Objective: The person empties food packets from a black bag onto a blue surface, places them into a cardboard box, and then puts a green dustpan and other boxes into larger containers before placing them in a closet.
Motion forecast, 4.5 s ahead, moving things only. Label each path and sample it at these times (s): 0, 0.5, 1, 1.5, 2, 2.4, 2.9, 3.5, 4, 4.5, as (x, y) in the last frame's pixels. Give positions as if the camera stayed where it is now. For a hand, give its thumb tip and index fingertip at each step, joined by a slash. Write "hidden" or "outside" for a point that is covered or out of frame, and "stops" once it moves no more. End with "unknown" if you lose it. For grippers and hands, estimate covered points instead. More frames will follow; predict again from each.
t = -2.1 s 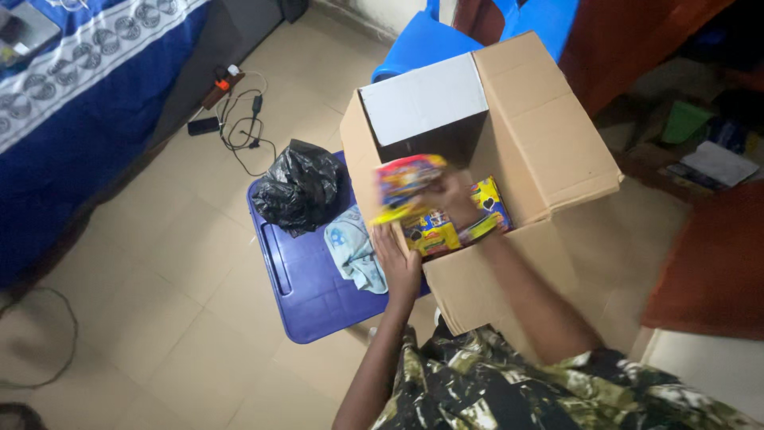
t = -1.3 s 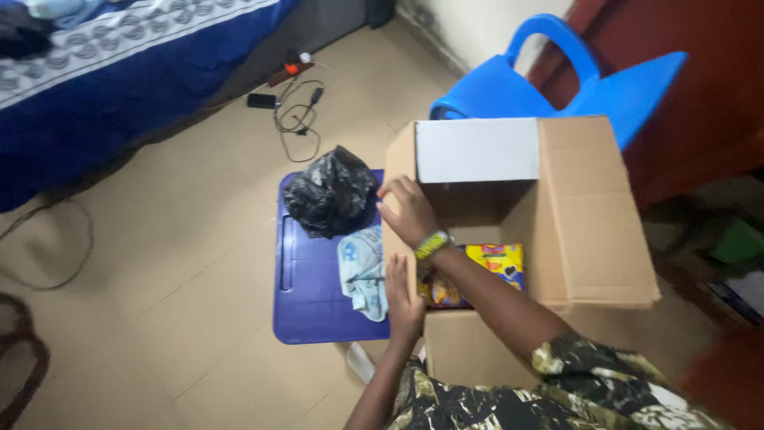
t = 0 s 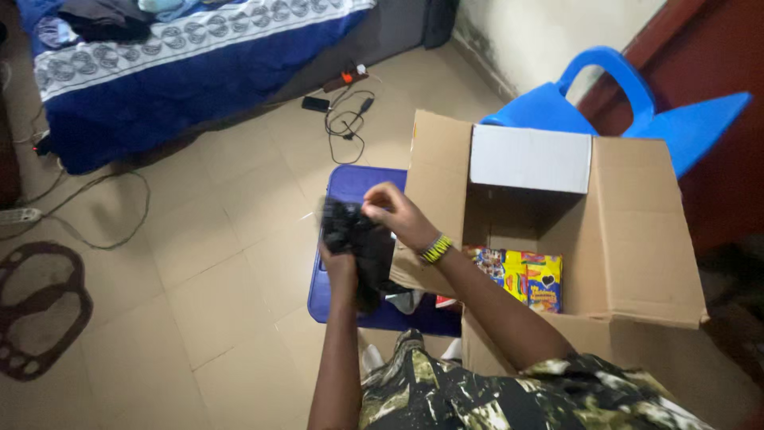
black plastic bag: (359, 248) (382, 291) (385, 287) (387, 287) (373, 272) (405, 300) (372, 249) (383, 301) stops
left hand: (347, 230)/(345, 218) (369, 255)/(368, 227) (419, 301)/(394, 240) (401, 298)/(398, 276) (378, 301)/(376, 292) (375, 249)/(370, 252) (349, 237)/(338, 256) (376, 280)/(358, 282) (383, 291)/(376, 278) (377, 287)/(376, 274)
right hand: (368, 210)/(366, 198) (356, 258)/(366, 254) (372, 260)/(381, 225) (368, 254)/(365, 249) (392, 266)/(390, 265) (352, 248)/(344, 261) (355, 271)/(351, 279) (376, 264)/(374, 259) (380, 272)/(365, 261) (382, 267)/(397, 251)

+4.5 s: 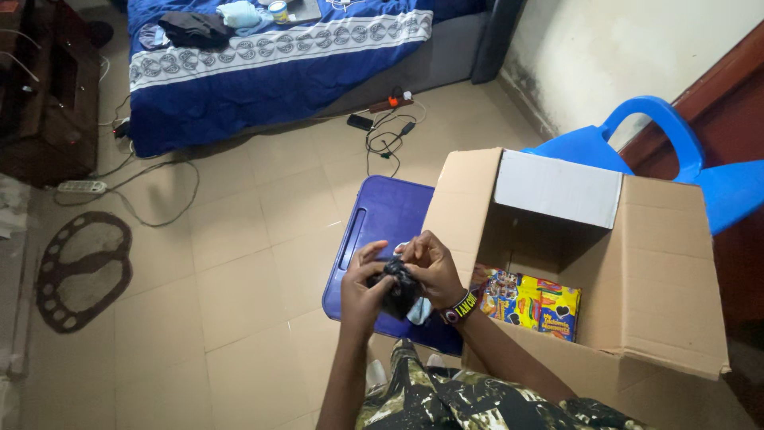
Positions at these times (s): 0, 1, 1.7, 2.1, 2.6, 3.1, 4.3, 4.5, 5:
black plastic bag: (400, 290) (407, 296) (410, 296) (416, 303) (416, 303) (414, 279) (569, 226) stops
large white Indomie cardboard box: (553, 265) (553, 265) (553, 265) (553, 265) (553, 265) (553, 265) (553, 265) (553, 265) (749, 234)
left hand: (397, 283)/(397, 271) (390, 268)/(393, 262) (398, 272)/(400, 265) (408, 273)/(408, 267) (408, 280)/(406, 272) (412, 260)/(413, 248) (515, 273)/(506, 249) (497, 279)/(472, 237) (432, 236)/(428, 238)
right hand: (403, 266)/(418, 253) (402, 267)/(401, 264) (414, 267)/(414, 263) (420, 267)/(412, 259) (419, 252)/(411, 254) (422, 250)/(417, 250) (541, 271)/(546, 266) (551, 285)/(555, 279) (627, 305)/(693, 341)

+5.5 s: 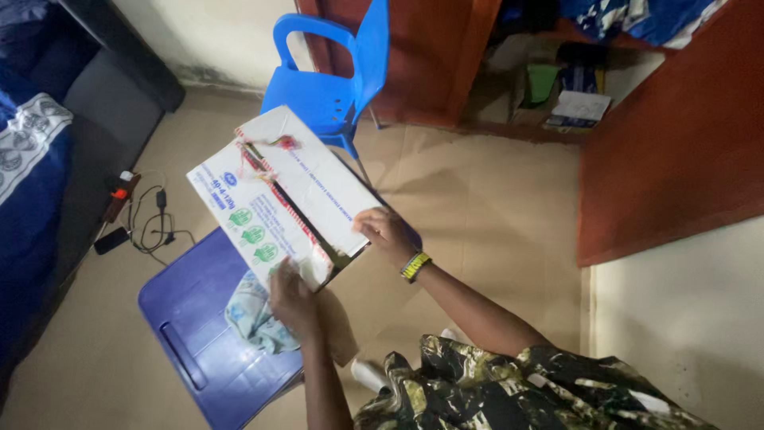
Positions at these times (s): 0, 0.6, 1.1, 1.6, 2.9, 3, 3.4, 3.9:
large white Indomie cardboard box: (292, 209) (295, 223) (271, 221) stops
small brown cracker box: (534, 102) (534, 102) (534, 102) (534, 102) (534, 102) (534, 102) (527, 89) (491, 103)
green dustpan: (540, 82) (540, 82) (540, 82) (540, 82) (540, 82) (540, 82) (522, 77) (482, 75)
left hand: (300, 267)/(292, 257) (301, 277)/(283, 275) (469, 223)/(464, 199) (537, 218)/(537, 206) (547, 121)/(543, 115) (543, 124)/(538, 119) (513, 121)/(509, 125) (500, 136)/(501, 145)
right hand: (352, 228)/(352, 228) (368, 231)/(379, 215) (472, 258)/(464, 249) (582, 227)/(571, 225) (538, 108)/(531, 116) (534, 106)/(528, 113) (546, 111)/(539, 116) (553, 124)/(549, 130)

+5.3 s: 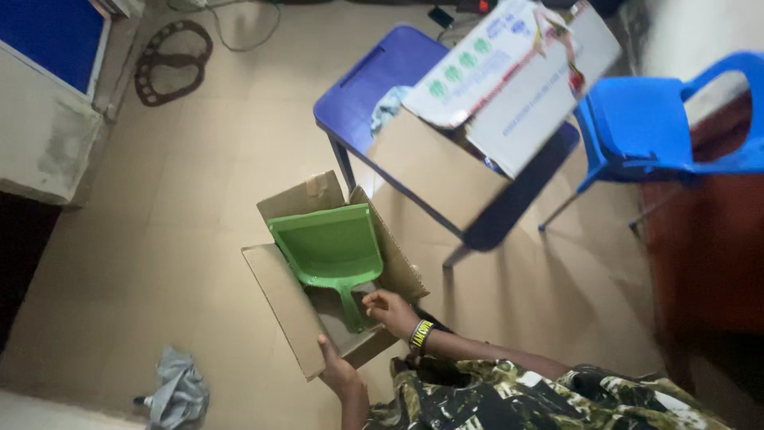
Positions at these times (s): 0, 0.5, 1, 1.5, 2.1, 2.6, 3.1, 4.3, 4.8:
small brown cracker box: (332, 281) (304, 180) (321, 103) (349, 137) (360, 99) (341, 73) (341, 73) hidden hidden
green dustpan: (331, 251) (300, 144) (335, 89) (374, 60) (434, 91) (414, 51) (443, 64) hidden hidden
left hand: (320, 338)/(322, 337) (281, 222)/(278, 226) (285, 135)/(283, 136) (320, 132)/(321, 137) (320, 110)/(317, 103) (307, 120)/(297, 81) (339, 163)/(345, 127) (474, 385)/(510, 372) outside
right hand: (369, 310)/(366, 304) (313, 241)/(315, 233) (340, 142)/(351, 143) (367, 117)/(363, 120) (402, 147)/(415, 146) (377, 114)/(400, 105) (406, 127)/(438, 105) (491, 397)/(482, 356) outside

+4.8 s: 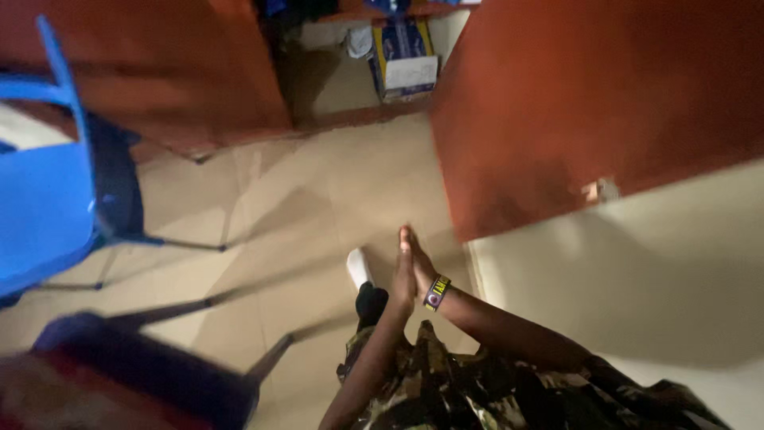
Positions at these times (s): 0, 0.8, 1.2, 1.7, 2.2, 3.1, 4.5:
blue Capri-Sun box: (405, 60) (405, 60) (405, 60) (393, 73) (375, 114) (336, 174) outside
left hand: (402, 242)/(406, 237) (403, 154)/(392, 142) (401, 130)/(392, 116) (388, 151)/(384, 146) (362, 154)/(368, 165) (385, 244)/(379, 235) outside
right hand: (410, 234)/(407, 225) (408, 120)/(408, 124) (400, 95)/(402, 75) (394, 98)/(394, 96) (383, 155)/(380, 153) (333, 168)/(349, 165) outside

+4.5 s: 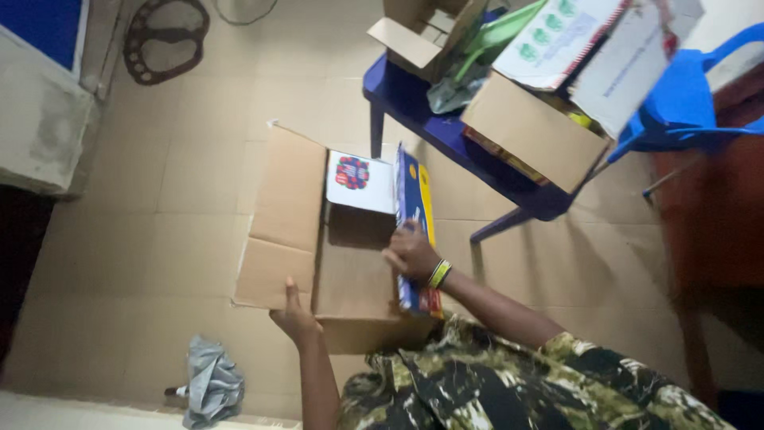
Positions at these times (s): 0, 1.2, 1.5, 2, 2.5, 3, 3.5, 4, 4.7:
small brown cracker box: (432, 26) (459, 23) outside (289, 61) (289, 32) (332, 43) (313, 21) (310, 7) outside
green dustpan: (499, 33) (499, 33) (499, 33) (499, 33) (499, 33) (499, 33) (499, 33) (491, 67) outside
blue Capri-Sun box: (356, 239) (280, 91) (275, 80) (264, 50) (286, 56) (302, 53) (313, 68) (314, 58) (309, 58)
left hand: (289, 278)/(280, 277) (223, 119)/(219, 123) (231, 107)/(230, 112) (216, 101)/(212, 107) (233, 101)/(228, 101) (239, 102)/(229, 103) (249, 101)/(254, 106) (257, 90)/(251, 95) (260, 71)/(260, 74)
right hand: (383, 255)/(393, 256) (439, 99)/(442, 87) (406, 61)/(405, 55) (381, 91)/(380, 80) (353, 75)/(362, 60) (334, 140)/(330, 132) (451, 75)/(451, 72) (465, 112)/(497, 110) (450, 46)/(445, 37)

